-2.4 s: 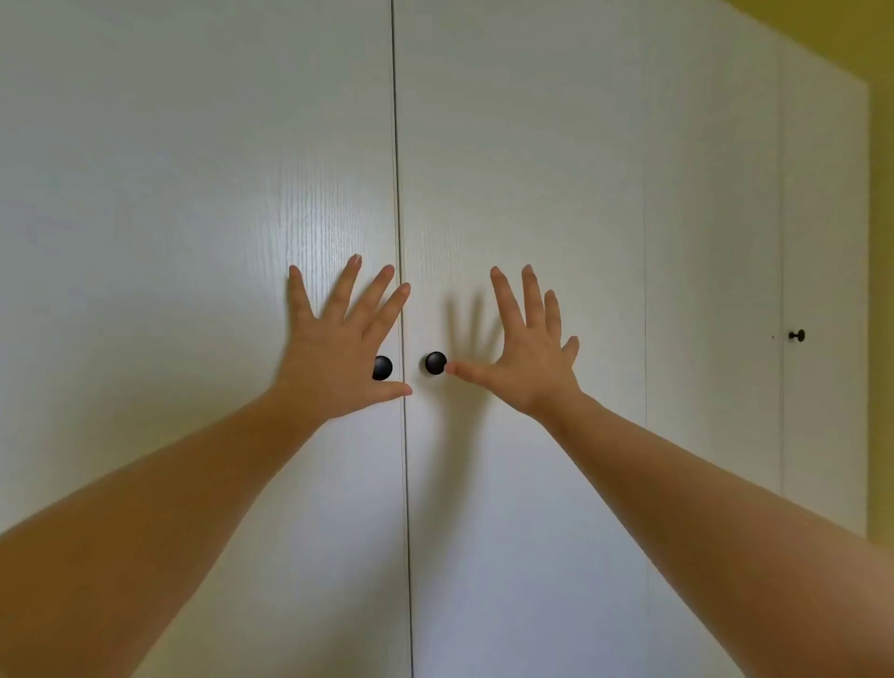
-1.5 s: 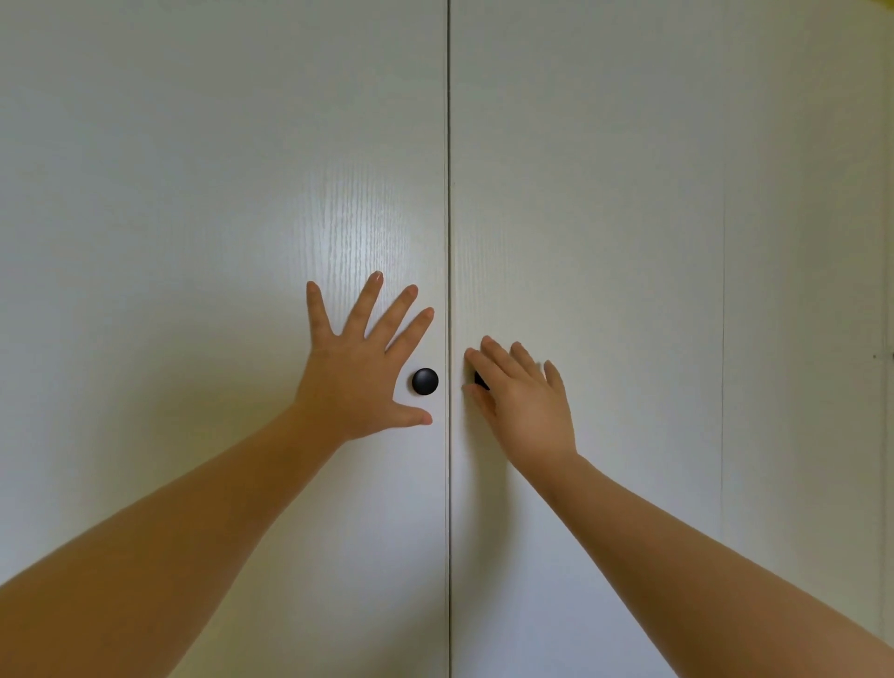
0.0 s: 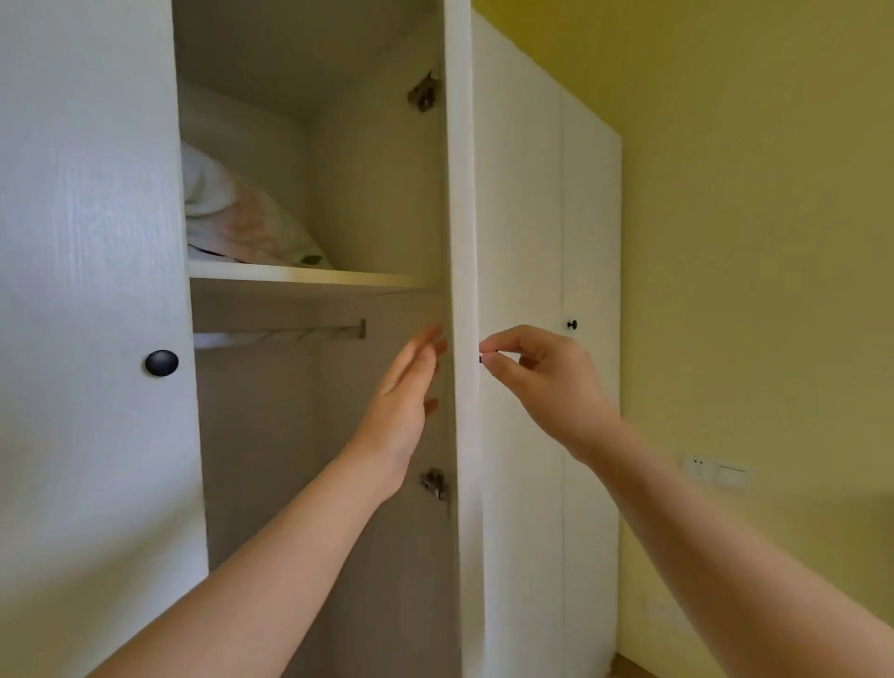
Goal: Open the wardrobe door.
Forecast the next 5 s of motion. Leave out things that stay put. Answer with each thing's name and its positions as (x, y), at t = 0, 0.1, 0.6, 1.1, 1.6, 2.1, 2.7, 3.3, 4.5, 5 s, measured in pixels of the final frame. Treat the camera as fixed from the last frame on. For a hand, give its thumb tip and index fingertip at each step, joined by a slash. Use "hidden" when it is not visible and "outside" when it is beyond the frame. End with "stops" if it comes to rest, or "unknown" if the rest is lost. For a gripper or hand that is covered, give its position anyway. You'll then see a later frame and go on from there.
white wardrobe door with black knob: (460, 350) (480, 354) (547, 350) (562, 355) (560, 353) (554, 350) (554, 350) (554, 350) hidden hidden
white wardrobe door with black knob: (91, 350) (91, 350) (91, 350) (91, 350) (91, 350) (91, 350) (91, 350) outside outside hidden
left hand: (434, 342)/(452, 316) (477, 346)/(486, 315) (619, 373)/(594, 318) (665, 376)/(632, 322) (661, 387)/(638, 321) (552, 399)/(549, 348) (162, 395)/(168, 343) (144, 356)/(161, 342) outside unknown
right hand: (485, 347)/(474, 354) (516, 347)/(506, 349) (660, 358)/(632, 334) (687, 354)/(667, 336) (705, 369)/(676, 344) (608, 368)/(604, 348) (276, 392)/(273, 378) (245, 420)/(245, 404) outside unknown

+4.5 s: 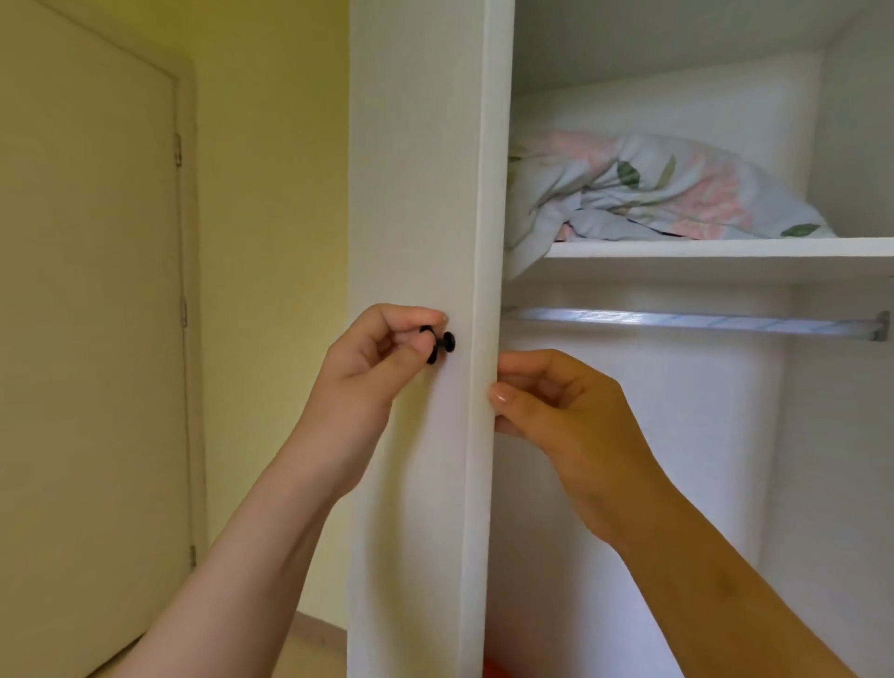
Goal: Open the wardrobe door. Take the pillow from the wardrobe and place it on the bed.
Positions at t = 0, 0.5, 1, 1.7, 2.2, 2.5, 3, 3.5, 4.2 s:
white wardrobe door with black knob: (423, 343) (283, 346) (212, 335) (209, 309) stops
floral pillow: (657, 182) (657, 182) (657, 182) (657, 182) (657, 182) (657, 182) (559, 187) (579, 181) (600, 179)
left hand: (442, 342)/(451, 326) (177, 359)/(190, 311) outside/(14, 323) outside (337, 297)/(362, 271) (456, 270)/(474, 252) (526, 205)/(532, 179) (544, 184)/(529, 143) (508, 160)/(512, 171)
right hand: (483, 387)/(484, 365) (239, 401)/(215, 375) (22, 394)/outside (114, 360)/(85, 330) (404, 307)/(384, 292) (547, 280)/(533, 268) (598, 220)/(591, 210) (618, 208)/(613, 215) (660, 215)/(656, 227)

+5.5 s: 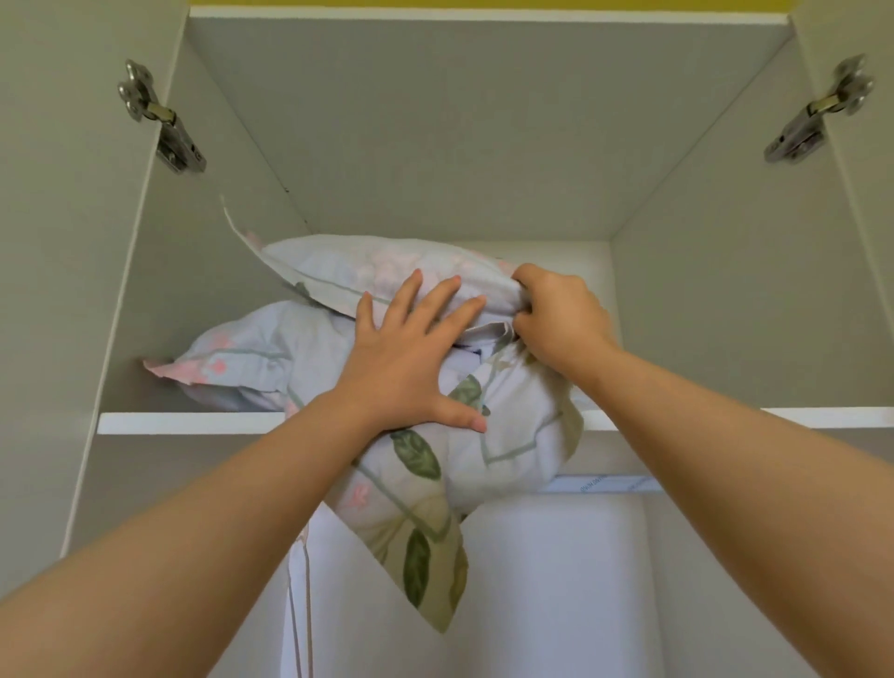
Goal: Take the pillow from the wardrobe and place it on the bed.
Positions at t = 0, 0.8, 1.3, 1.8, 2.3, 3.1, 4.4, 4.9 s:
floral pillow: (426, 287) (511, 298) (647, 337) (622, 274) (566, 428) (557, 417) (622, 516) outside
left hand: (487, 425)/(477, 288) (487, 264)/(513, 251) (601, 347)/(625, 288) (565, 222)/(590, 185) (570, 347)/(540, 345) (545, 310)/(491, 294) (537, 354)/(520, 380) outside
right hand: (534, 306)/(517, 286) (567, 345)/(567, 290) (731, 377)/(694, 311) (764, 250)/(708, 199) (653, 349)/(653, 369) (576, 312)/(616, 313) (870, 405)/(859, 395) unknown

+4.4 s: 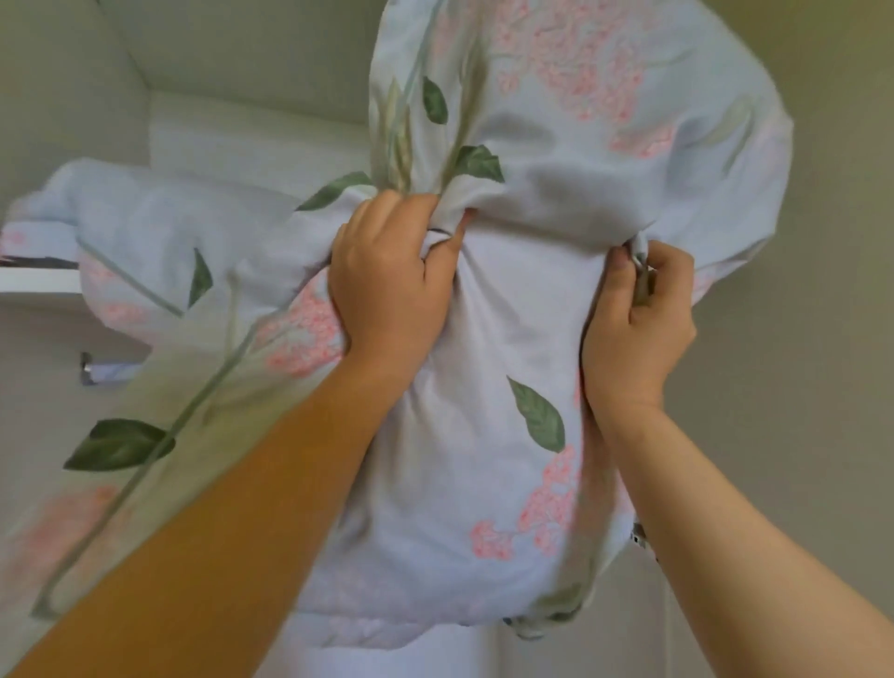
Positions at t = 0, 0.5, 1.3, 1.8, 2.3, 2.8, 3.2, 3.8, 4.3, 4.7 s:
floral pillow: (489, 335) (588, 616) outside hidden hidden hidden hidden hidden hidden hidden
left hand: (444, 210)/(428, 234) (506, 468)/(480, 517) outside outside unknown
right hand: (627, 251)/(625, 251) (740, 509)/(728, 501) outside unknown

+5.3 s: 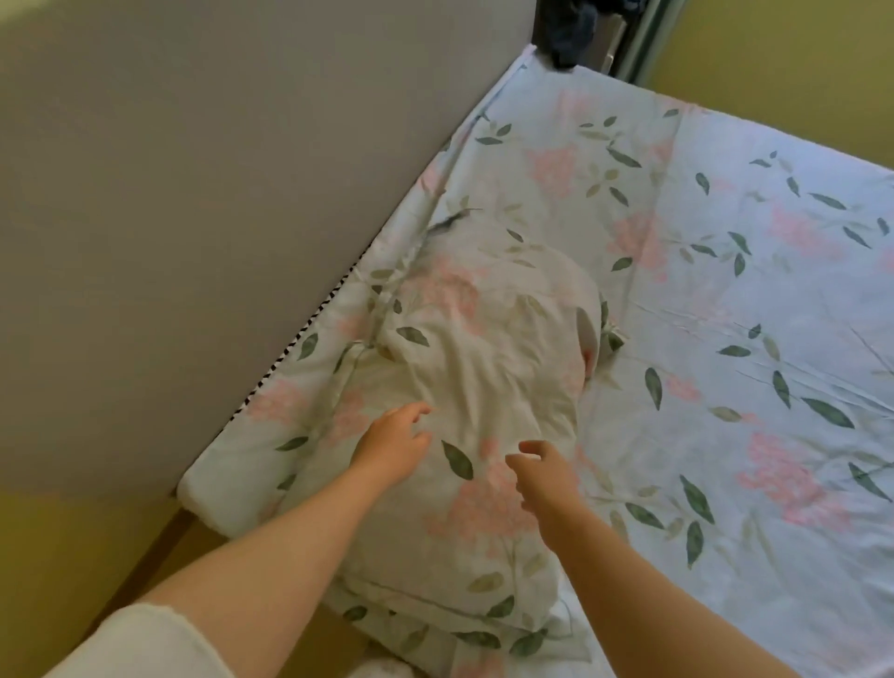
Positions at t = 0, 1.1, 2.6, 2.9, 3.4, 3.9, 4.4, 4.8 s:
floral pillow: (468, 419) (458, 397) (427, 345) (429, 356) (421, 351) (398, 373) (406, 380) (404, 379)
left hand: (427, 425)/(427, 402) (401, 363)/(373, 336) (355, 310)/(316, 300) (291, 380)/(273, 386) (278, 401)/(281, 407) (225, 440)/(223, 436) (187, 485)/(177, 479) (237, 484)/(215, 498)
right hand: (508, 455)/(515, 444) (426, 395)/(447, 374) (459, 362)/(497, 373) (444, 430)/(496, 449) (403, 464)/(422, 475) (373, 522)/(381, 518) (387, 555)/(420, 587) (380, 536)/(439, 542)

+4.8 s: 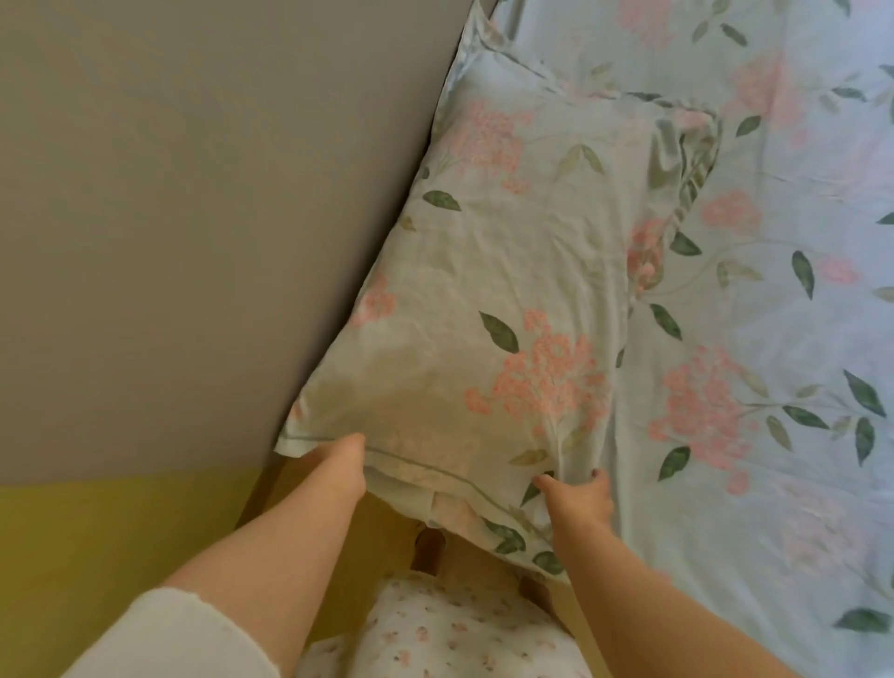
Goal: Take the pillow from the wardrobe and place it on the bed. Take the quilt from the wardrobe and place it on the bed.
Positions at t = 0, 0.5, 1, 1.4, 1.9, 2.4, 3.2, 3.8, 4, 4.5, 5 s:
floral pillow: (503, 301) (514, 290) (526, 282) (526, 282) (526, 282) (526, 282) hidden hidden hidden hidden hidden
left hand: (364, 436)/(339, 452) (594, 494)/(576, 485) (702, 596)/(710, 582) outside outside unknown
right hand: (534, 473)/(592, 471) (692, 499)/(690, 479) (788, 586)/(787, 583) outside outside unknown

